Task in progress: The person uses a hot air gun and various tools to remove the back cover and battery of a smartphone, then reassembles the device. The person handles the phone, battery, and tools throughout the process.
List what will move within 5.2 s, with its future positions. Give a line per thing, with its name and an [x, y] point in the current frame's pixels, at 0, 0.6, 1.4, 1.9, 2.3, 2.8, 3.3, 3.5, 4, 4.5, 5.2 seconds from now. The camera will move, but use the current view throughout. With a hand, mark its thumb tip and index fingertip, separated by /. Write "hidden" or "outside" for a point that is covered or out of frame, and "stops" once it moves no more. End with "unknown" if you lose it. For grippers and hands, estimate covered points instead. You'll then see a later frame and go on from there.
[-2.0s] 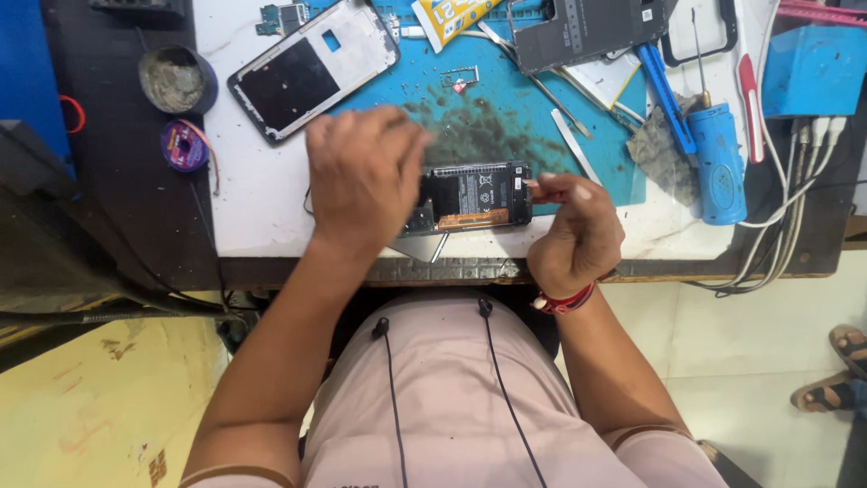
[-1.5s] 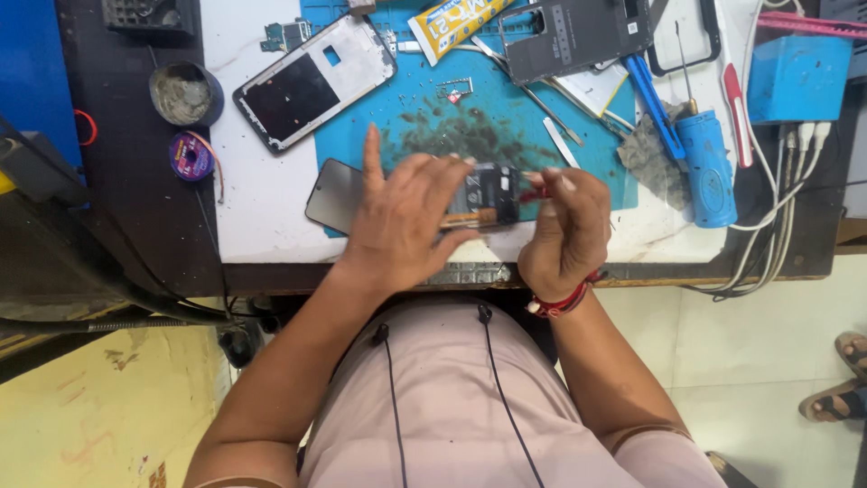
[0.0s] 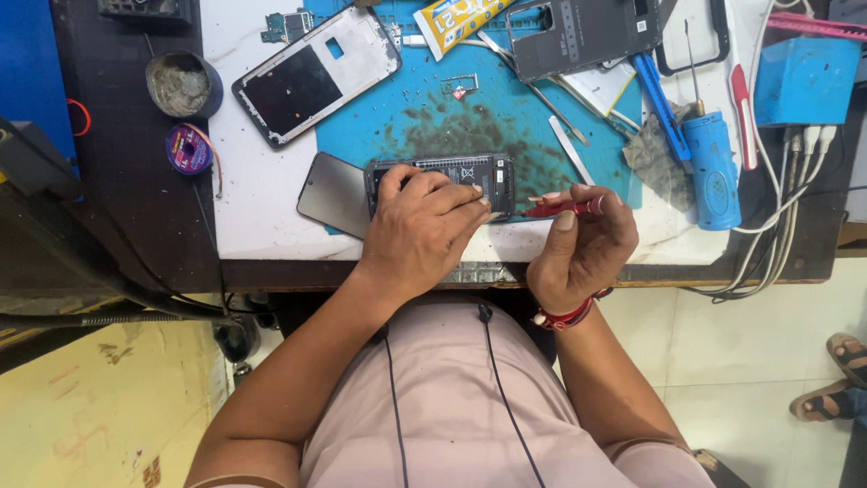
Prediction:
red precision screwdriver: [558, 209] [545, 219] [535, 211] [538, 210] [544, 205] [563, 200] [557, 209] [562, 207] [543, 216] [519, 208] [546, 203]
right hand: [566, 217]/[610, 196] [549, 228]/[577, 219] [534, 228]/[549, 223] [551, 218]/[557, 200] [562, 210]/[566, 191] [579, 204]/[622, 176] [571, 216]/[616, 192] [576, 215]/[622, 191] [541, 221]/[575, 210] [522, 211]/[531, 198] [557, 203]/[584, 182]

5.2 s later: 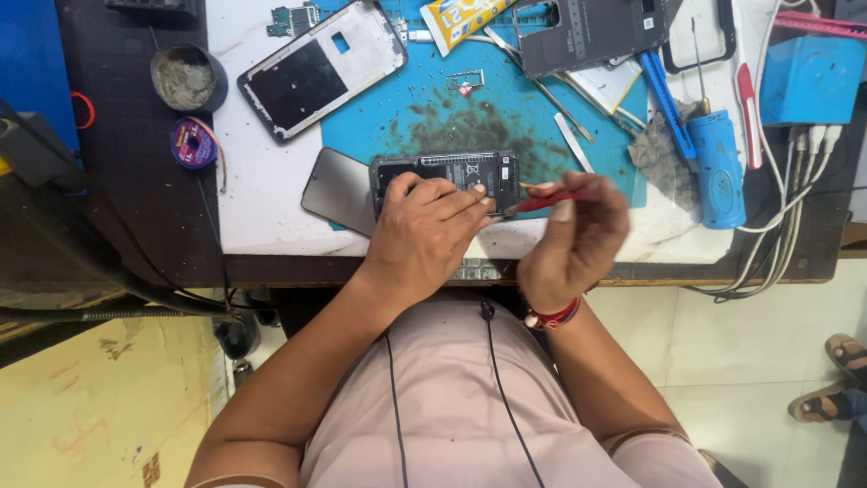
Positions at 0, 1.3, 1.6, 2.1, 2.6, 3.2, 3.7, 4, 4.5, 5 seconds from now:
opened smartphone chassis with battery: [447, 186] [445, 183] [445, 183] [445, 183] [447, 184] [447, 185] [447, 185] [451, 186] [457, 181] [474, 161]
red precision screwdriver: [550, 201] [566, 152] [564, 151] [552, 152] [541, 143] [546, 138] [589, 154] [545, 154] [629, 107] [637, 128]
left hand: [486, 223]/[489, 203] [496, 209]/[486, 161] [495, 210]/[485, 165] [497, 212]/[487, 167] [499, 211]/[490, 166] [500, 212]/[490, 166] [512, 212]/[496, 167] [485, 225]/[476, 150] [473, 219]/[474, 138] [487, 183]/[468, 143]
right hand: [561, 201]/[589, 180] [572, 156]/[611, 136] [569, 157]/[607, 138] [555, 155]/[590, 136] [552, 152]/[577, 127] [558, 136]/[577, 107] [589, 135]/[626, 104] [513, 164]/[538, 134] [618, 104]/[630, 90] [567, 145]/[588, 117]

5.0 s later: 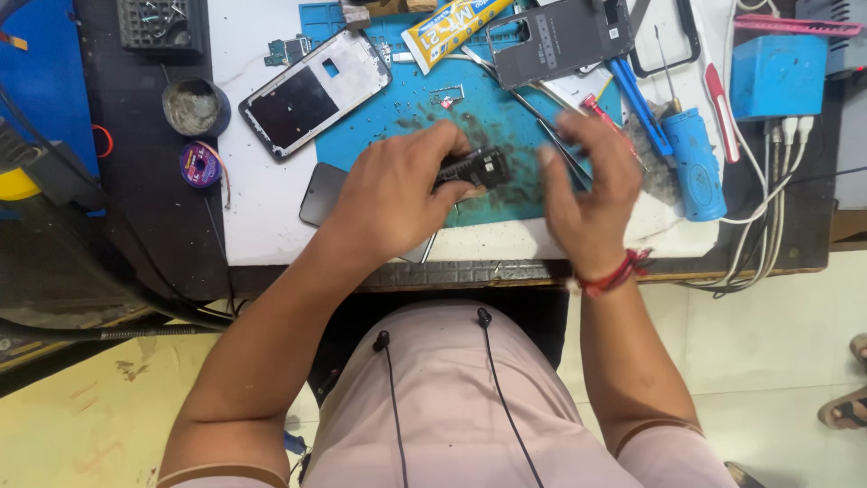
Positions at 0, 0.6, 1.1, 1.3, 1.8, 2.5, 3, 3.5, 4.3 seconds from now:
opened smartphone chassis with battery: [461, 171] [459, 217] [458, 224] [453, 221] [443, 221] [445, 218] [451, 217] [463, 207] [461, 168]
phone display panel with yellow back: hidden [459, 194] [452, 200] [443, 197] [429, 196] [432, 195] [434, 192] [426, 169] [475, 183]
left hand: [474, 190]/[454, 154] [446, 227]/[450, 219] [461, 232]/[454, 229] [443, 231]/[455, 230] [450, 229]/[453, 227] [465, 229]/[460, 225] [458, 225]/[462, 221] [460, 208]/[475, 188] [482, 176]/[469, 156]
right hand: [550, 151]/[566, 124] [495, 225]/[523, 222] [498, 242]/[528, 239] [500, 242]/[524, 240] [489, 242]/[503, 235] [485, 243]/[502, 238] [485, 249]/[494, 245] [494, 214]/[511, 202] [483, 199]/[536, 139]

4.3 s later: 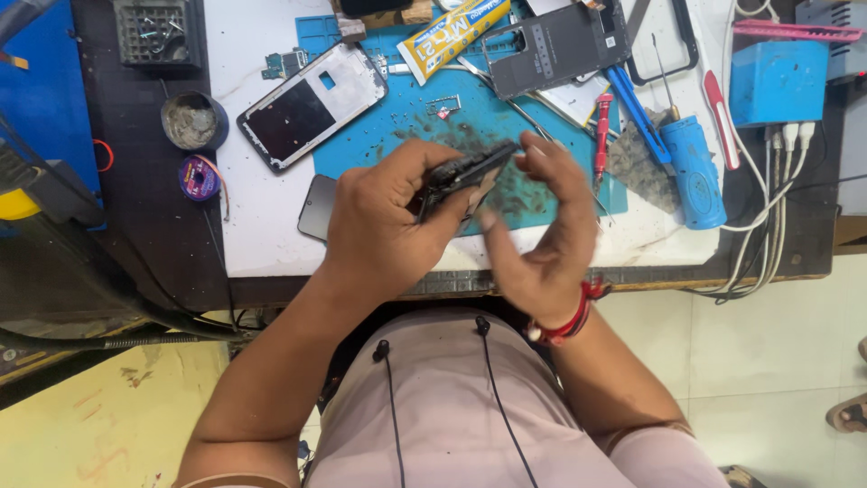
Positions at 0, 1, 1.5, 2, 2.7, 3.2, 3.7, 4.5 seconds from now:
opened smartphone chassis with battery: [458, 179] [444, 188] [402, 200] [427, 215] [429, 224] [428, 225] [426, 224] [461, 171]
steel tweezers: [542, 133] [542, 133] [542, 133] [621, 219] [581, 323] [568, 333] [556, 341] [529, 226]
phone display panel with yellow back: [471, 194] hidden hidden hidden hidden hidden hidden [447, 180]
left hand: [478, 187]/[465, 167] [468, 225]/[436, 146] [463, 224]/[372, 176] [481, 223]/[411, 230] [486, 232]/[413, 247] [483, 231]/[416, 248] [484, 228]/[417, 247] [437, 144]/[429, 140]
right hand: [480, 208]/[532, 150] [461, 258]/[463, 189] [540, 202]/[561, 181] [606, 234]/[621, 204] [521, 309]/[534, 294] [504, 311]/[524, 296] [500, 313]/[518, 300] [511, 223]/[517, 198]

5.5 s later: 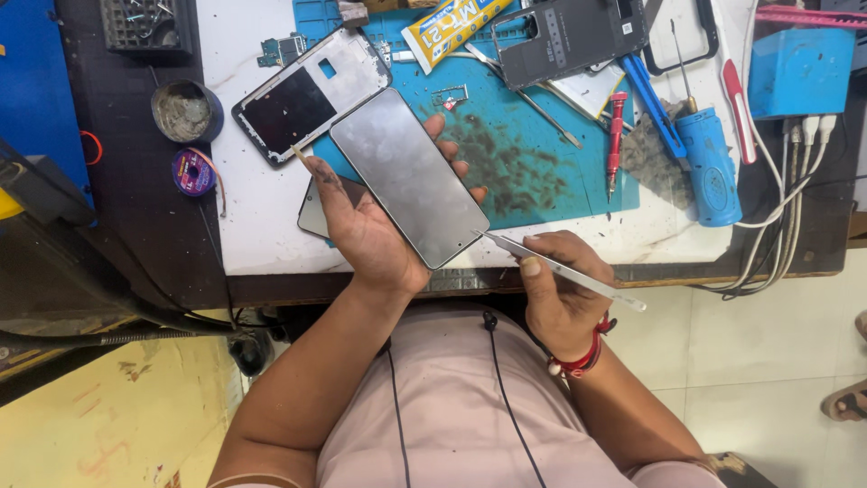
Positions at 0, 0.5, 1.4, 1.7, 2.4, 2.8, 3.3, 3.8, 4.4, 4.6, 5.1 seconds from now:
opened smartphone chassis with battery: [409, 182] [413, 194] [427, 192] [434, 199] [436, 221] [437, 220] [461, 240] [447, 227] [434, 187] [431, 178] [433, 177]
steel tweezers: [564, 271] [588, 221] [529, 292] [553, 303] [559, 205] [525, 225] [538, 221] [539, 132] [540, 152] stops
phone display panel with yellow back: [409, 178] [460, 163] [478, 174] [499, 184] [640, 72] stops
blue electric glue remover tool: [709, 165] [709, 165] [709, 165] [709, 165] [709, 165] [709, 165] [709, 165] [709, 165] [782, 162] [628, 231] [472, 246]
left hand: [298, 168]/[434, 122] [347, 161]/[432, 149] [380, 207]/[448, 174] [379, 212]/[453, 161] [365, 191]/[482, 178] [370, 199]/[449, 159] [337, 183]/[491, 193] [411, 200]/[478, 168] [377, 154]/[462, 128] [377, 147]/[458, 120] [374, 167]/[447, 112]
right hand: [532, 257]/[534, 239] [584, 214]/[566, 204] [500, 215]/[515, 213] [522, 215]/[535, 230] [506, 192]/[512, 181] [484, 234]/[479, 224] [506, 230]/[494, 220] [550, 162]/[579, 118] [751, 187]/[794, 161] [633, 222]/[635, 194] [458, 259]/[477, 222]

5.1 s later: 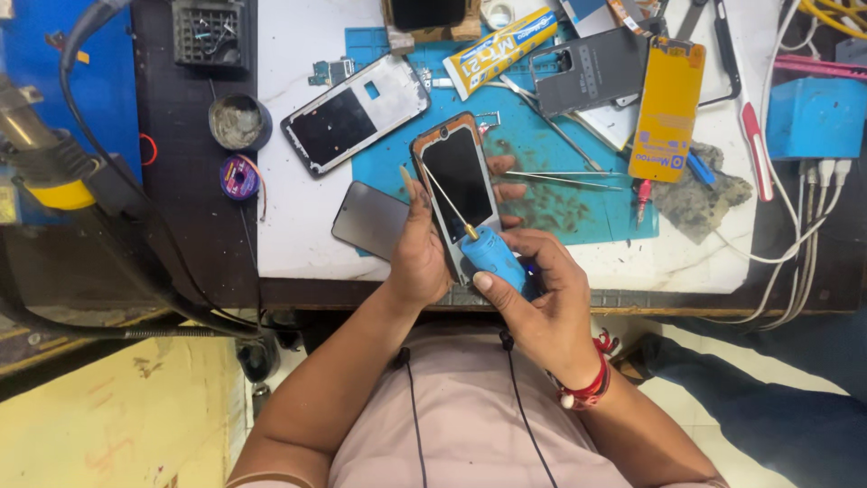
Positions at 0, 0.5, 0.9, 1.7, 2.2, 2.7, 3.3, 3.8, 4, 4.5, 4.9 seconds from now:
opened smartphone chassis with battery: [461, 197] [456, 193] [452, 183] [434, 160] [420, 147] [416, 144] [409, 141] [419, 148] [422, 151] [431, 157] [437, 159]
blue electric glue remover tool: [496, 264] [498, 279] [501, 295] [507, 312] [508, 318] [502, 310] [497, 307] [490, 301] [489, 300] [486, 294] [485, 292]
left hand: [407, 184]/[477, 137] [405, 177]/[473, 134] [400, 172]/[466, 132] [379, 151]/[446, 114] [362, 138]/[425, 93] [357, 137]/[420, 91] [355, 143]/[403, 90] [365, 149]/[418, 98] [371, 150]/[419, 99] [382, 155]/[432, 106] [396, 163]/[441, 113]
right hand: [480, 277]/[499, 242] [484, 295]/[504, 260] [486, 311]/[505, 274] [494, 329]/[509, 293] [496, 335]/[512, 301] [490, 329]/[504, 296] [487, 328]/[498, 294] [480, 322]/[489, 289] [478, 321]/[488, 288] [477, 317]/[486, 282] [475, 314]/[484, 276]

